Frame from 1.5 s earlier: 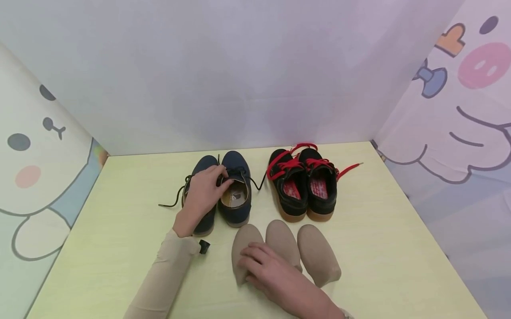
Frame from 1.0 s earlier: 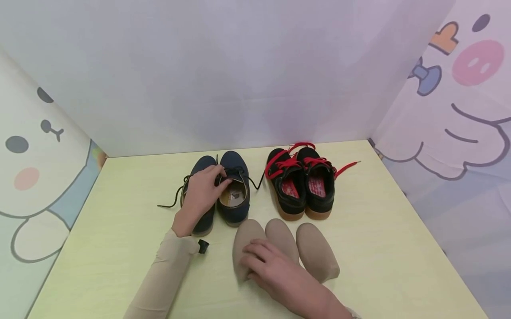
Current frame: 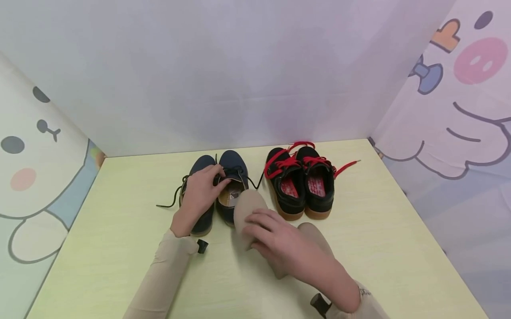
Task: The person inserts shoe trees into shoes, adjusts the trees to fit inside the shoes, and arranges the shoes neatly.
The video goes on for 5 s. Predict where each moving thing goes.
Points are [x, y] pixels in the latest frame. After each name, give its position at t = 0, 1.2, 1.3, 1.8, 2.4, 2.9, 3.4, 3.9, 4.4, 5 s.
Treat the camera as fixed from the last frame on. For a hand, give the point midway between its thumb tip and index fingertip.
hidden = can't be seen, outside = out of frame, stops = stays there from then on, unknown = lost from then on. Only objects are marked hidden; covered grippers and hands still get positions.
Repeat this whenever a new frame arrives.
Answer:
beige shoe tree: [249, 213] [236, 205] [235, 205] [231, 201] [228, 201] [229, 200] [228, 199] [227, 196] [227, 193] hidden
right hand: [247, 245] [236, 228] [235, 226] [230, 219] [225, 212] [223, 217] [222, 215] [219, 208] [218, 204] [218, 199]

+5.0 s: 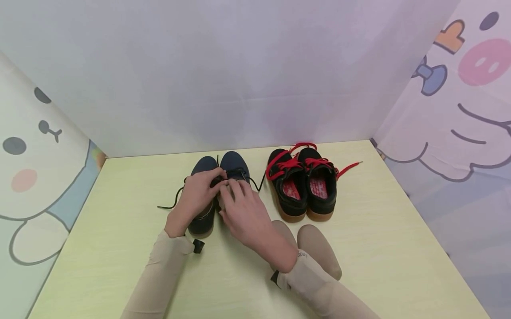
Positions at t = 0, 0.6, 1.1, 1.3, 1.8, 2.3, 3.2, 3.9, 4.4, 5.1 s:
right hand: [220, 201] [220, 197] [224, 193] [231, 192] [232, 193] [232, 192] [237, 191] [239, 188] stops

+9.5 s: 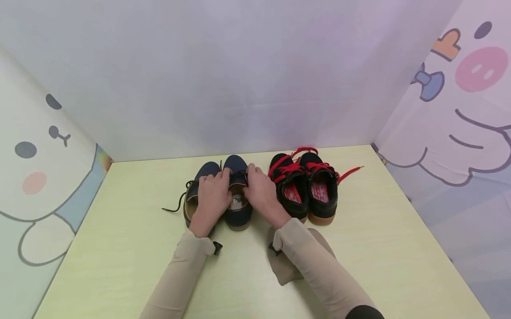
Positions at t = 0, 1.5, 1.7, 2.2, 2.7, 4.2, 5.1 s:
left hand: [227, 181] [227, 181] [227, 181] [229, 183] [236, 181] [253, 183] [268, 186]
right hand: [246, 182] [244, 179] [244, 179] [246, 183] [249, 186] [262, 211] [271, 233]

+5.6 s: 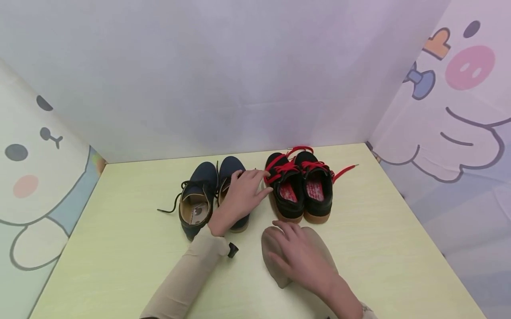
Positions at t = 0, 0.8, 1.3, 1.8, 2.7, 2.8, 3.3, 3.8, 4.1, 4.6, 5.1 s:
beige shoe tree: [274, 254] [274, 250] [274, 250] [274, 250] [282, 238] [283, 236] [291, 229] [300, 223] [309, 216] [320, 203] [321, 195]
left hand: [271, 184] [278, 182] [279, 180] [281, 179] [282, 176] [283, 174] [295, 171] [310, 172] stops
right hand: [266, 247] [266, 265] [268, 271] [269, 268] [279, 254] [280, 253] [287, 249] [297, 243] [307, 233] [320, 216] [319, 203]

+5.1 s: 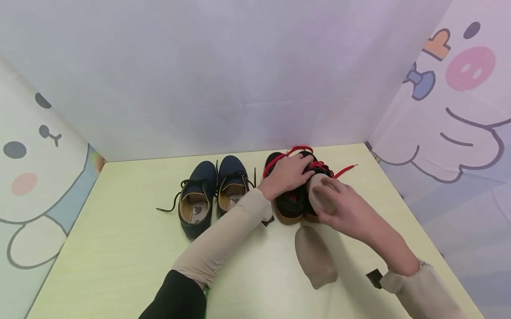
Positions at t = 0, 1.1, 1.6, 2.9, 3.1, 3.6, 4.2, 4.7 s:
beige shoe tree: [321, 194] [319, 188] [321, 191] [322, 192] [322, 191] [322, 188] [320, 186] [318, 184]
right hand: [319, 203] [316, 189] [321, 188] [333, 196] [334, 192] [332, 184] [329, 180] [329, 175]

